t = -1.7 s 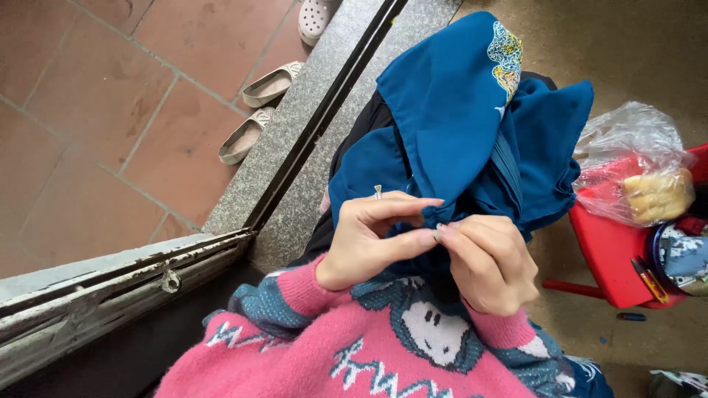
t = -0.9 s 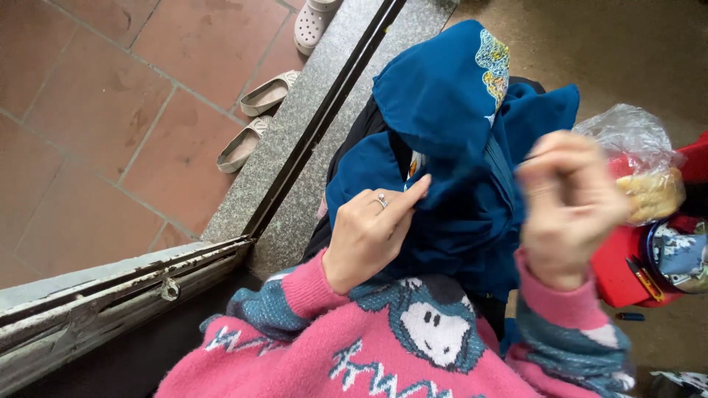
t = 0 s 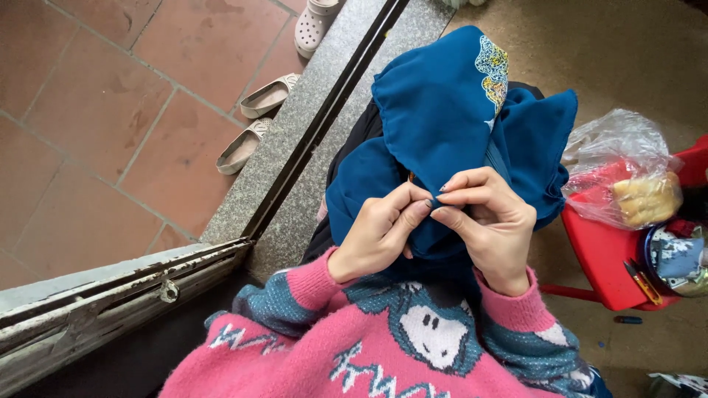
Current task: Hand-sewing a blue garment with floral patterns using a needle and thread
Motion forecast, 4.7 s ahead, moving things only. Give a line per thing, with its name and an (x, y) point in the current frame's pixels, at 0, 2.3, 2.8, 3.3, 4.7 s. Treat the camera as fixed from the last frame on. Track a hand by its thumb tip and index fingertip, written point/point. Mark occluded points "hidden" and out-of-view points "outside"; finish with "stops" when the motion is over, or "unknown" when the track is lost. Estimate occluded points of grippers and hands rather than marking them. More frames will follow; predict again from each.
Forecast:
blue garment with floral pattern: (456, 157) (450, 184) (453, 181) (444, 183) (453, 188)
left hand: (422, 204)/(436, 207) (389, 224)/(375, 233) (377, 210)/(363, 220) (435, 221)/(443, 223) (366, 30)/(363, 38)

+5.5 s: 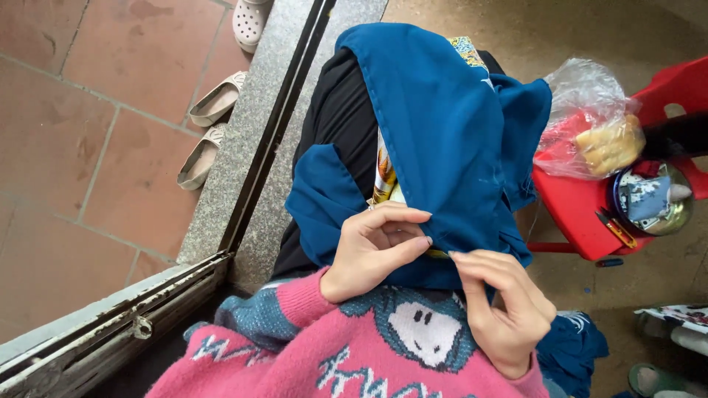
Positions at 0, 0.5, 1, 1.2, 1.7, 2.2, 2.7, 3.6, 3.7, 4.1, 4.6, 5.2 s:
blue garment with floral pattern: (440, 166) (438, 162) (438, 167) (438, 167) (438, 166) (437, 166) (436, 164) (435, 159) (435, 156) (433, 160) (428, 160) (424, 158)
sewing needle with thread: (447, 253) (469, 256) (450, 254) (445, 252) (441, 242) (443, 252) (435, 251) (430, 262) (430, 261) (433, 264) (428, 265) (425, 266)
left hand: (424, 245)/(426, 218) (420, 230)/(420, 200) (424, 222)/(427, 203) (425, 223)/(430, 204) (426, 221)/(431, 198) (422, 242)/(425, 219) (421, 252)/(426, 225) (421, 265)/(425, 232) (422, 265)/(425, 234) (421, 267)/(426, 238) stops
right hand: (455, 267)/(462, 266) (468, 266)/(478, 261) (455, 266)/(458, 255) (448, 261)/(453, 251) (452, 246)/(452, 243) (451, 258)/(457, 254) (446, 264)/(446, 251) (432, 273)/(440, 265) (429, 275)/(441, 266) (440, 276)/(444, 271) (440, 277)/(439, 273) (435, 276)/(435, 273)

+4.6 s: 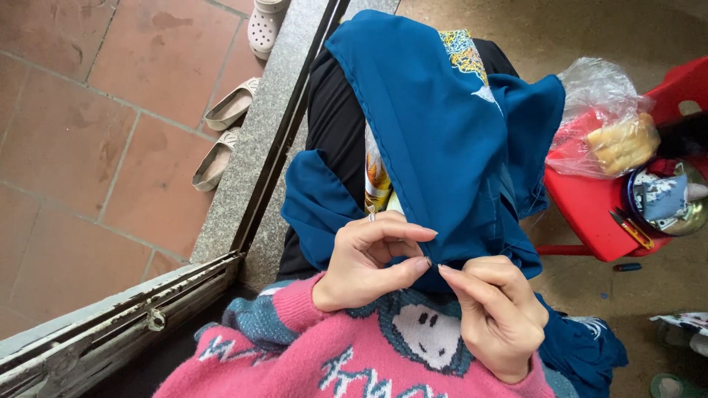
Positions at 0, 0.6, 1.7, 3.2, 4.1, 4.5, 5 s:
sewing needle with thread: (434, 264) (431, 266) (428, 252) (425, 259) (430, 259) (424, 244) (419, 247)
left hand: (422, 267)/(428, 236) (422, 270)/(428, 237) (415, 250)/(419, 222) (414, 258)/(417, 228) (416, 260)/(419, 219) (409, 243)/(413, 218) (410, 247)/(411, 219)
right hand: (446, 277)/(445, 273) (441, 276)/(441, 272) (437, 264)/(437, 257) (438, 267)/(434, 264) (436, 260)/(442, 261) (437, 255)/(433, 252) (431, 259)/(428, 253)

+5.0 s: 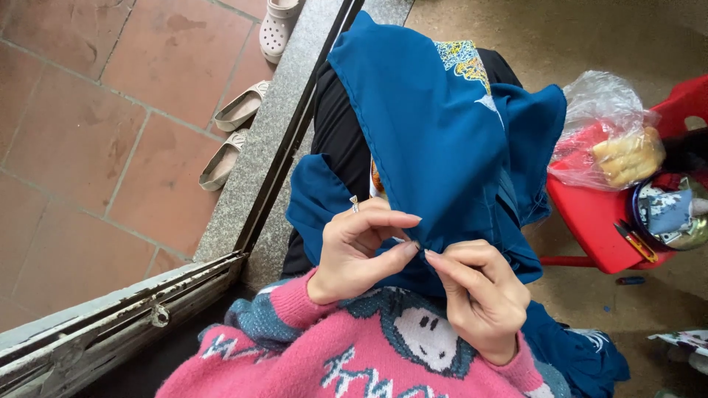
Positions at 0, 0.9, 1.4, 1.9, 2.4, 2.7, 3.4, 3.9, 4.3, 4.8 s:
sewing needle with thread: (421, 250) (421, 254) (419, 253) (418, 253) (415, 242) (413, 242) (413, 245) (410, 248) (407, 236) (405, 237)
left hand: (412, 250)/(414, 222) (411, 256)/(413, 221) (410, 255)/(413, 225) (410, 255)/(414, 219) (403, 243)/(406, 217) (403, 244)/(402, 214) (403, 247)/(402, 217) (401, 250)/(403, 212) (394, 240)/(394, 214) (395, 240)/(393, 211)
right hand: (433, 262)/(430, 256) (434, 266)/(429, 260) (428, 263)/(427, 258) (429, 257)/(423, 254) (430, 255)/(423, 248) (425, 254)/(420, 246) (423, 250)/(423, 248) (420, 250)/(417, 248) (423, 245)/(414, 239) (419, 248)/(413, 242)

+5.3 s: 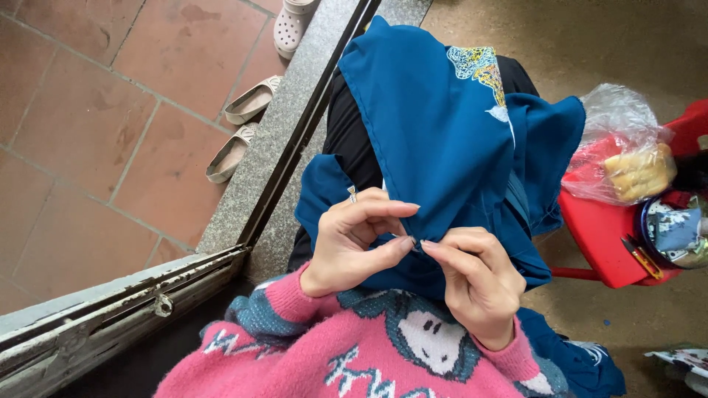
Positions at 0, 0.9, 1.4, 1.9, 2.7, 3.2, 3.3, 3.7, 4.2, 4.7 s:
blue garment with floral pattern: (447, 169) (449, 170) (448, 167) (446, 165) (446, 176) (446, 182) (447, 182) (444, 181) (444, 177) (438, 184)
sewing needle with thread: (417, 243) (424, 245) (440, 223) (442, 212) (557, 187) hidden hidden hidden hidden hidden
left hand: (408, 245)/(413, 210) (412, 248)/(415, 216) (434, 230)/(434, 197) (445, 222)/(451, 193) (427, 243)/(424, 251) (395, 219)/(393, 228) (392, 217)/(389, 227) (386, 214)/(382, 224) (398, 209)/(398, 207) (383, 195)/(381, 200)
right hand: (431, 249)/(426, 247) (437, 246)/(434, 248) (449, 208)/(449, 219) (447, 205)/(455, 205) (621, 130)/(608, 133) unknown

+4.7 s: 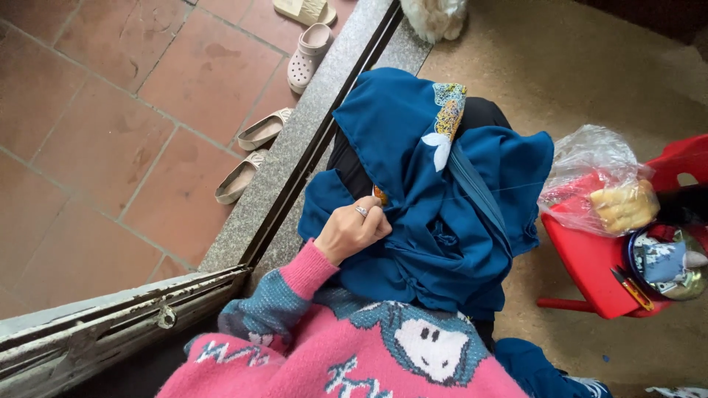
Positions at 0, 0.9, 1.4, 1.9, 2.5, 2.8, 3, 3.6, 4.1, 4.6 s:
blue garment with floral pattern: (429, 199) (429, 196) (420, 189) (425, 196) (438, 204) (439, 205) (439, 195) (444, 192) (438, 187) (440, 180)
sewing needle with thread: hidden hidden (465, 292) (558, 318) (569, 329) (579, 337) (581, 337) (585, 345) (486, 272) (448, 254)
left hand: (378, 208)/(376, 213) (396, 238)/(394, 195) (411, 240)/(418, 223) (391, 190)/(399, 183) (355, 71)/(360, 59) (388, 164)/(392, 160) (435, 222)/(453, 200) (429, 239)/(418, 226) (423, 250)/(430, 231) (424, 250)/(427, 230)

